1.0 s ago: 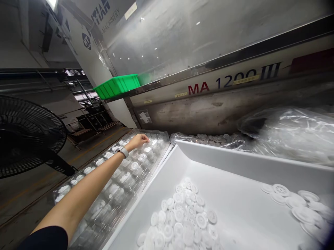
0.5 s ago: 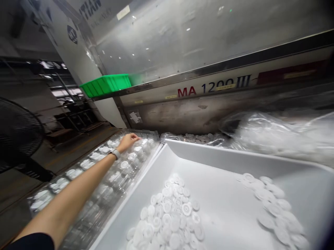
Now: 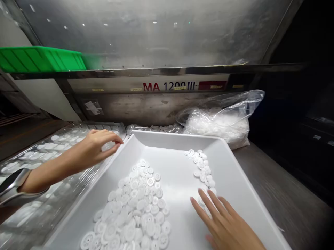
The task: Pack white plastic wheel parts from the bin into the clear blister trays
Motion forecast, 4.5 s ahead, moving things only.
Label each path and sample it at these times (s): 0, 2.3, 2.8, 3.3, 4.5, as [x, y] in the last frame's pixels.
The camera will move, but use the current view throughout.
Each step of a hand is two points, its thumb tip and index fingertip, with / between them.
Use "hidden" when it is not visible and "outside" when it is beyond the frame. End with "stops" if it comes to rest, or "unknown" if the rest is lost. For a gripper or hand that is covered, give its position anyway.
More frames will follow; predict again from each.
handful of white plastic wheels: [207, 198] outside outside outside [129, 230]
left hand: [120, 146]/[120, 144] [189, 227]/[208, 220] [180, 224]/[190, 208] [160, 217]/[163, 198] [128, 208]/[133, 189]
right hand: [197, 225]/[191, 203] outside outside/[170, 244] [208, 222]/[199, 201] [201, 185]/[204, 184]

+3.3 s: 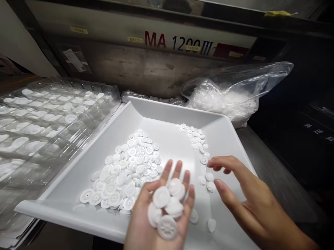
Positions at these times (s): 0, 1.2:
handful of white plastic wheels: [167, 207] [134, 192]
left hand: [165, 180]/[166, 164] [130, 170]/[133, 154]
right hand: [216, 185]/[209, 168] [198, 157]/[201, 156]

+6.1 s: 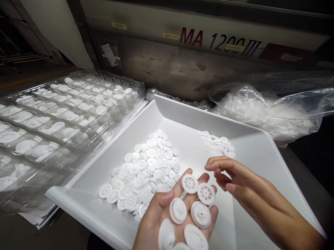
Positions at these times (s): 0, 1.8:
handful of white plastic wheels: [188, 212] [180, 210]
left hand: [176, 187]/[186, 176] [171, 182]/[183, 167]
right hand: [224, 183]/[210, 172] [152, 162]/[146, 158]

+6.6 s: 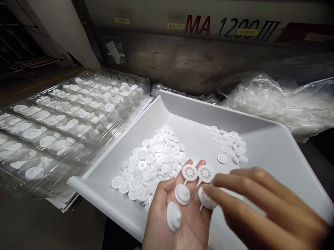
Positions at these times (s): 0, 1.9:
handful of white plastic wheels: [189, 192] [203, 202]
left hand: [178, 173]/[191, 159] [184, 178]/[204, 168]
right hand: [223, 208]/[200, 192] [212, 227]/[207, 194]

